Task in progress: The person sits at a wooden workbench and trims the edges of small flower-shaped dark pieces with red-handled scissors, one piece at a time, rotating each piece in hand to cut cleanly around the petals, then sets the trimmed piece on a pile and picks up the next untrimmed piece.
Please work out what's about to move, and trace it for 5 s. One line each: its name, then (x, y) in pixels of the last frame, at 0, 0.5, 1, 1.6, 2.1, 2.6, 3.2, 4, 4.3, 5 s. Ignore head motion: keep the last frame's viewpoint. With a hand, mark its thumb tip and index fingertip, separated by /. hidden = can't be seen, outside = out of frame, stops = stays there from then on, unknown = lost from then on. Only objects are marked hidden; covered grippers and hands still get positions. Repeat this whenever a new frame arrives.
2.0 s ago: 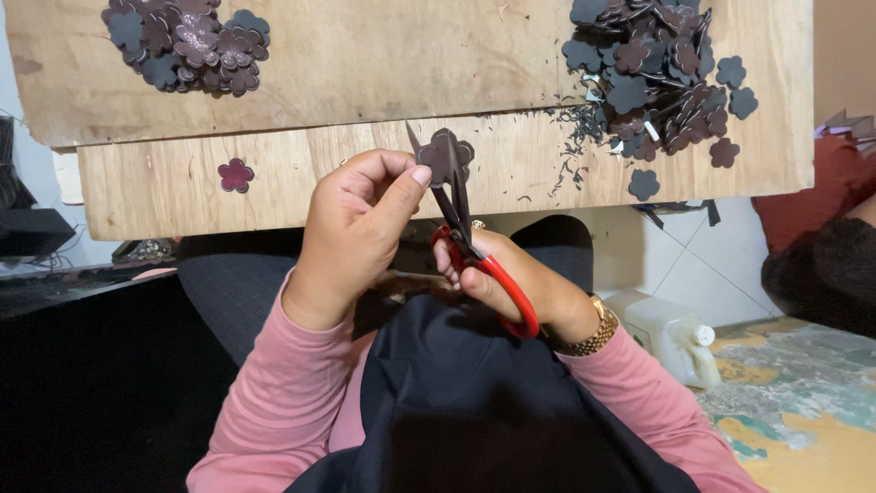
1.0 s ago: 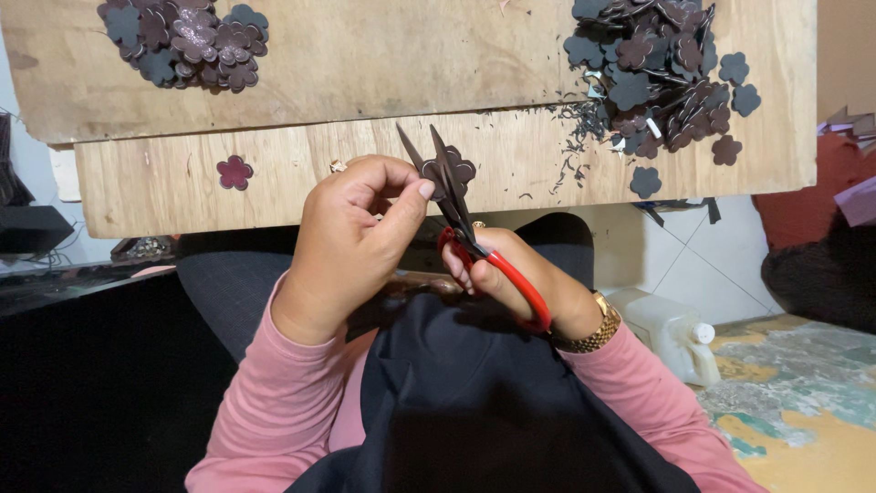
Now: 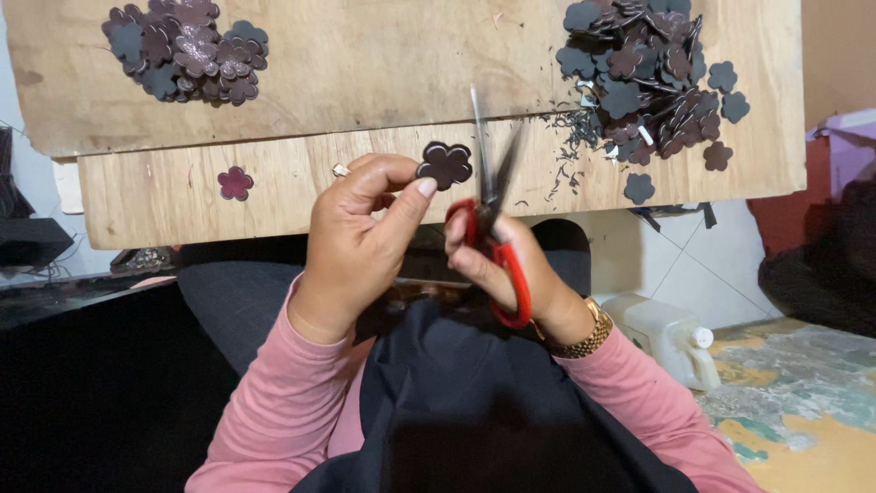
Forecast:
red-handled scissors: (489, 215) (535, 163) (553, 144) (491, 198) (469, 228) (468, 229) (466, 227) (561, 180) (568, 184) (574, 177)
dark brown flower-shaped piece: (445, 164) (449, 175) (440, 161) (436, 152) (445, 171) (448, 180) (449, 180) (468, 190) (466, 187) (472, 194)
left hand: (427, 185)/(427, 183) (438, 192)/(434, 182) (426, 186)/(431, 179) (425, 175)/(435, 169) (437, 188)/(441, 191) (441, 198)/(443, 198) (440, 196)/(445, 201) (462, 203)/(466, 194) (462, 195)/(470, 191) (464, 203)/(472, 199)
right hand: (451, 256)/(452, 238) (460, 193)/(481, 174) (467, 179)/(492, 171) (448, 245)/(455, 210) (441, 279)/(435, 237) (447, 270)/(438, 240) (460, 268)/(447, 250) (484, 207)/(500, 191) (487, 207)/(507, 191) (497, 212)/(514, 199)

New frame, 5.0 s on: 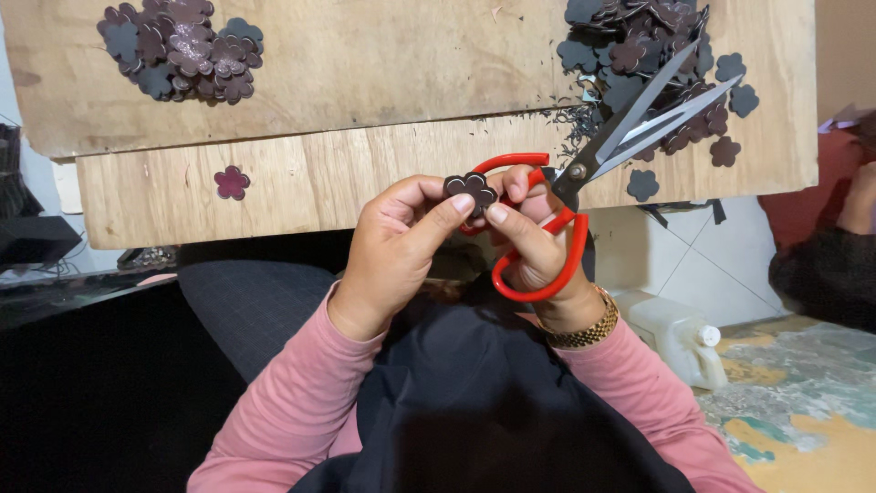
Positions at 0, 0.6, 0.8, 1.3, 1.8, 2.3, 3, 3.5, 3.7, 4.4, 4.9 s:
red-handled scissors: (574, 175) (577, 174) (520, 192) (472, 230) (470, 239) (469, 236) (545, 189) (564, 180) (565, 172) (559, 184) (558, 175)
dark brown flower-shaped piece: (469, 193) (463, 186) (448, 173) (443, 176) (444, 192) (449, 191) (449, 186) (461, 191) stops
left hand: (461, 203)/(470, 199) (456, 197)/(467, 190) (442, 183)/(448, 173) (437, 192)/(436, 177) (437, 209)/(406, 187) (442, 209)/(417, 179) (441, 204)/(425, 192) (455, 202)/(451, 193) (452, 199)/(454, 190) (456, 197)/(453, 188) (450, 193)/(449, 184)
right hand: (496, 212)/(513, 197) (499, 205)/(511, 194) (471, 233)/(482, 210) (438, 279)/(430, 208) (446, 289)/(434, 245) (450, 281)/(438, 235) (480, 220)/(481, 199) (484, 201)/(507, 186) (488, 200)/(509, 188) (489, 195)/(511, 187) (485, 203)/(503, 193)

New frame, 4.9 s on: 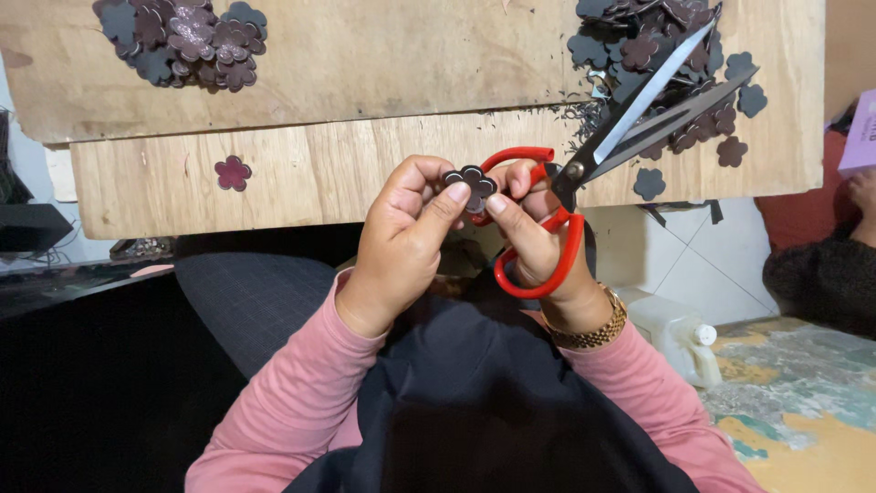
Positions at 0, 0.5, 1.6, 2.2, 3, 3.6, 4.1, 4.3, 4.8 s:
red-handled scissors: (571, 173) (496, 201) (481, 232) (492, 217) (604, 164) (489, 208) (466, 221) (470, 222) (471, 216)
dark brown flower-shaped piece: (469, 186) (437, 158) (462, 188) (447, 174) (456, 181) (429, 160) (443, 171) (450, 167) (452, 162)
left hand: (460, 188)/(459, 179) (431, 168)/(428, 148) (455, 200)/(452, 193) (437, 188)/(437, 184) (448, 190)/(445, 179) (424, 171)/(421, 144) (436, 188)/(410, 138) (442, 185)/(412, 143) (445, 180)/(416, 143)
right hand: (496, 200)/(514, 190) (456, 245)/(458, 206) (454, 285)/(443, 218) (492, 264)/(453, 210) (525, 186)/(542, 171) (450, 255)/(454, 194) (440, 273)/(431, 221) (444, 274)/(433, 220) (455, 259)/(441, 223)

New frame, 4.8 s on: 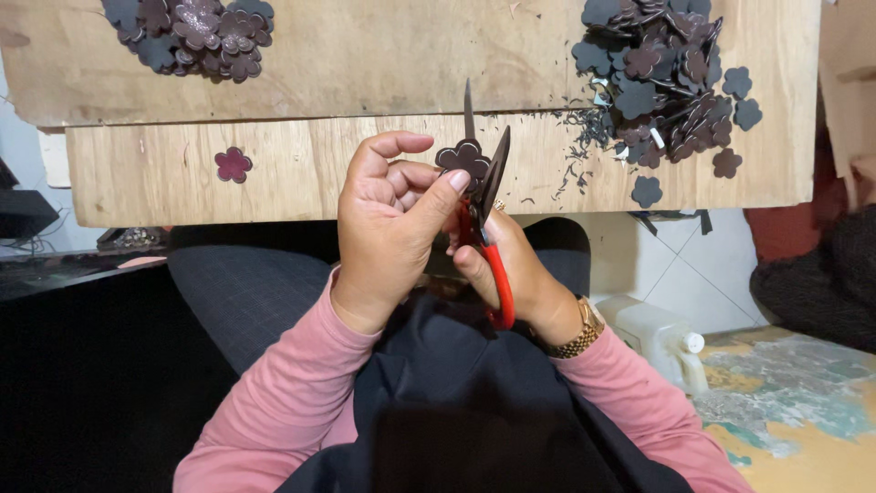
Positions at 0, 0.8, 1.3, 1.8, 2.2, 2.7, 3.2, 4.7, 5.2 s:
red-handled scissors: (478, 216) (473, 225) (481, 217) (478, 224) (479, 226) (475, 228) (473, 233) (471, 232) (506, 196)
dark brown flower-shaped piece: (463, 162) (448, 171) (465, 156) (461, 164) (465, 168) (458, 169) (444, 154) (458, 176) (440, 145)
left hand: (455, 180)/(427, 142) (440, 187)/(410, 133) (446, 178)/(446, 174) (451, 187)/(455, 190) (453, 190)/(457, 194) (442, 193)/(444, 196) (433, 182)/(437, 183) (445, 198)/(447, 196) (431, 172)/(436, 160)
right hand: (462, 259)/(446, 223) (469, 266)/(456, 244) (483, 250)/(454, 246) (479, 271)/(451, 243) (482, 267)/(451, 242) (476, 266)/(462, 258) (481, 274)/(449, 258) (468, 266)/(455, 264) (467, 229)/(467, 226)

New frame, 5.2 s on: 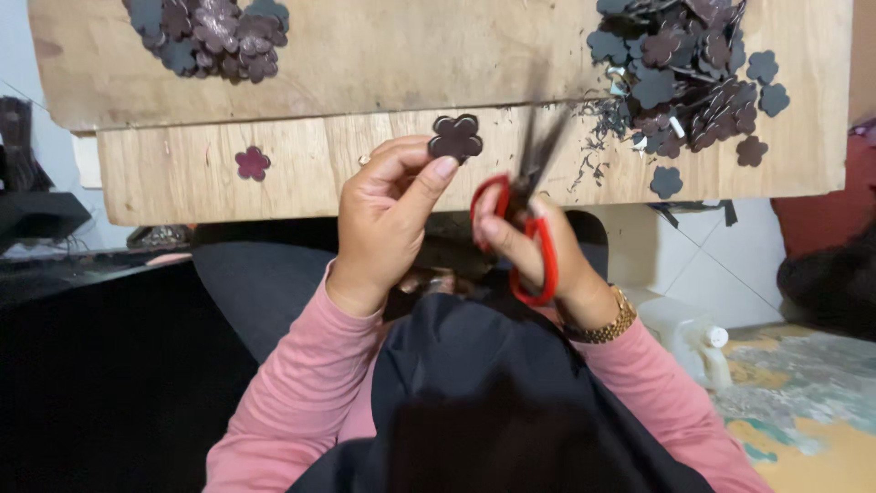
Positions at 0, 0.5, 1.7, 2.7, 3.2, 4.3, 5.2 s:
red-handled scissors: (521, 189) (551, 153) (502, 216) (489, 219) (487, 227) (491, 221) (484, 229)
dark brown flower-shaped piece: (454, 138) (461, 160) (466, 161) (472, 164) (467, 170) (479, 164) (457, 144)
left hand: (446, 166)/(451, 154) (452, 180)/(455, 165) (454, 169)/(445, 150) (462, 181)/(443, 150) (457, 181)/(432, 143) (469, 188)/(476, 187) (441, 170)/(447, 174)
right hand: (482, 223)/(483, 221) (476, 180)/(496, 163) (495, 257)/(466, 210) (485, 255)/(457, 231) (485, 258)/(471, 251) (485, 251)/(464, 245) (490, 263)/(454, 245)

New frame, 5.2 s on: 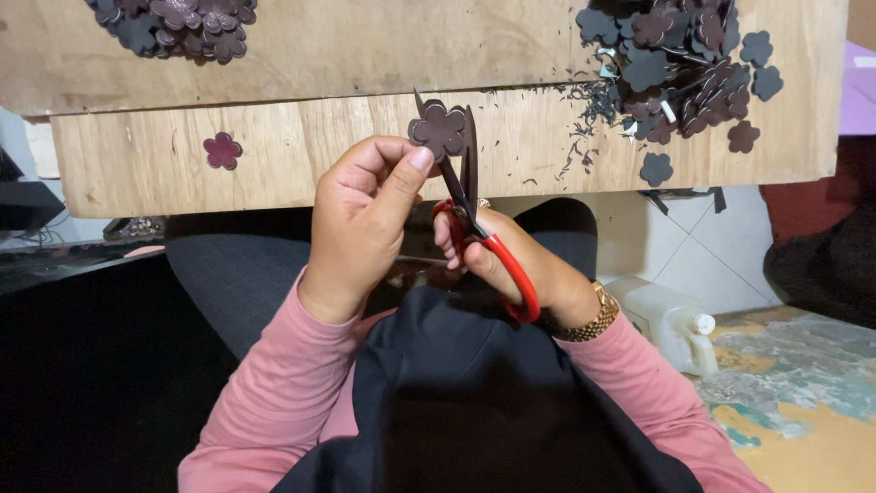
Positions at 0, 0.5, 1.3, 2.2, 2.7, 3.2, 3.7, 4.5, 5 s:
red-handled scissors: (468, 219) (472, 214) (474, 216) (465, 211) (520, 155) (501, 152) (537, 131) (570, 81) (590, 80)
dark brown flower-shaped piece: (438, 129) (459, 154) (461, 158) (446, 166) (441, 156) (437, 165) (414, 143) (374, 83) (376, 87)
left hand: (421, 156)/(428, 161) (439, 180)/(443, 188) (442, 179)/(446, 185) (438, 183)/(447, 183) (437, 177)/(438, 169) (435, 173)/(436, 168) (416, 147)/(418, 144) (385, 63)/(390, 54) (383, 65)/(388, 59)
right hand: (474, 256)/(438, 236) (477, 263)/(446, 235) (481, 253)/(456, 245) (455, 258)/(456, 239) (461, 185)/(476, 169) (447, 181)/(466, 164) (481, 143)/(497, 139) (515, 86)/(524, 91) (536, 72)/(532, 92)

